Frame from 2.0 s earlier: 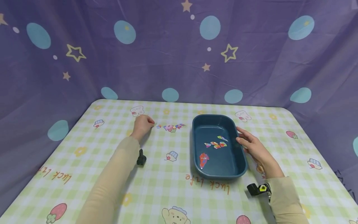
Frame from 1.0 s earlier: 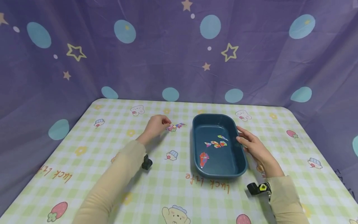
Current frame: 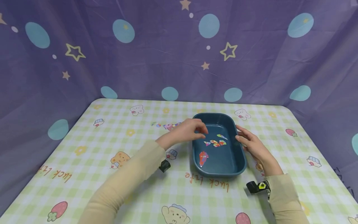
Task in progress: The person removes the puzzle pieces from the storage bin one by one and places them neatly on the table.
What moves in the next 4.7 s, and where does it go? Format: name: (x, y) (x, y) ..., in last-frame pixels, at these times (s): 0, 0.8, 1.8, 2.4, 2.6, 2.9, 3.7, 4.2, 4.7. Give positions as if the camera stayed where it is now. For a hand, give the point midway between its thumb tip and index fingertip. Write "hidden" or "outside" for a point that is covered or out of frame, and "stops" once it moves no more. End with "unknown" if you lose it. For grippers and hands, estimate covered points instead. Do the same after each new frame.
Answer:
large red puzzle piece: (203, 158) (203, 158) (207, 160) (216, 155) (218, 150) (209, 135) (191, 127) (180, 130) (180, 134)
left hand: (203, 137) (205, 154) (203, 160) (209, 155) (209, 151) (205, 137) (188, 126) (175, 129) (174, 132)

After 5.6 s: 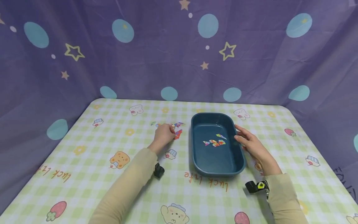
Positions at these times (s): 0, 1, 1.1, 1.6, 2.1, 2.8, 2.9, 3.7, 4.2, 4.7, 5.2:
slim yellow and blue puzzle piece: (221, 136) (221, 136) (221, 136) (221, 136) (221, 136) hidden hidden (219, 142) (216, 136) (208, 130) (194, 128)
left hand: (170, 135) (196, 127) (198, 127) (214, 132) (218, 138) (216, 143) (216, 143) (214, 144) (213, 138) (205, 130) (191, 127)

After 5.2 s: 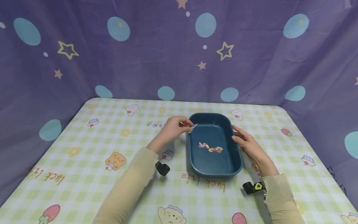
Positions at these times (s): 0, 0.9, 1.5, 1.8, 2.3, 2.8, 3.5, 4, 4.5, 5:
slim yellow and blue puzzle piece: (192, 128) (163, 131) (162, 134) stops
red and green diamond-shaped puzzle piece: (219, 149) (219, 149) (219, 149) (219, 149) (219, 149) (219, 149) (219, 149) (220, 153) (220, 154) (221, 156)
left hand: (188, 127) (158, 129) (158, 133) (158, 132) (173, 125) (199, 130) (217, 147) (216, 153) stops

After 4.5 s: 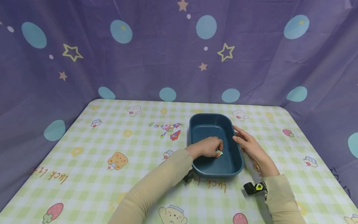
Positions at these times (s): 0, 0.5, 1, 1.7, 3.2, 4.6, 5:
red and green diamond-shaped puzzle piece: (220, 153) (220, 154) (223, 147) (204, 131) (155, 133) hidden (155, 134)
left hand: (216, 155) (217, 154) (219, 147) (200, 129) (151, 130) (163, 125) (181, 126)

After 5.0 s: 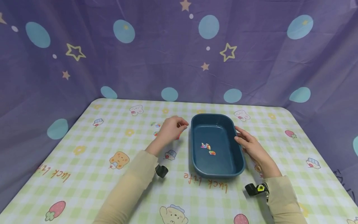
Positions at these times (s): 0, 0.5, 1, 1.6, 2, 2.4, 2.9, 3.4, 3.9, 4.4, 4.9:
small orange and red puzzle piece: (212, 152) (212, 152) (212, 152) (213, 154) (212, 155) (213, 154) (215, 147) (198, 130) (171, 120) (154, 118) (146, 124)
left hand: (183, 126) (204, 136) (214, 147) (211, 155) (209, 155) (208, 154) (213, 148) (196, 130) (168, 120) (150, 118) (142, 122)

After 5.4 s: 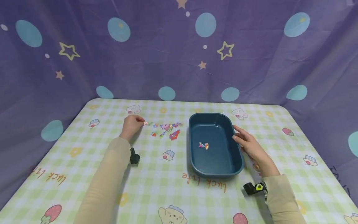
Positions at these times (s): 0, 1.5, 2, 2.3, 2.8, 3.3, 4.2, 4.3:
small orange and white puzzle piece: (207, 146) (207, 146) (207, 146) (207, 148) (209, 150) (209, 148) (206, 134) (202, 132)
left hand: (140, 122) (193, 128) (206, 144) (206, 148) (205, 150) (205, 149) (202, 136) (198, 133)

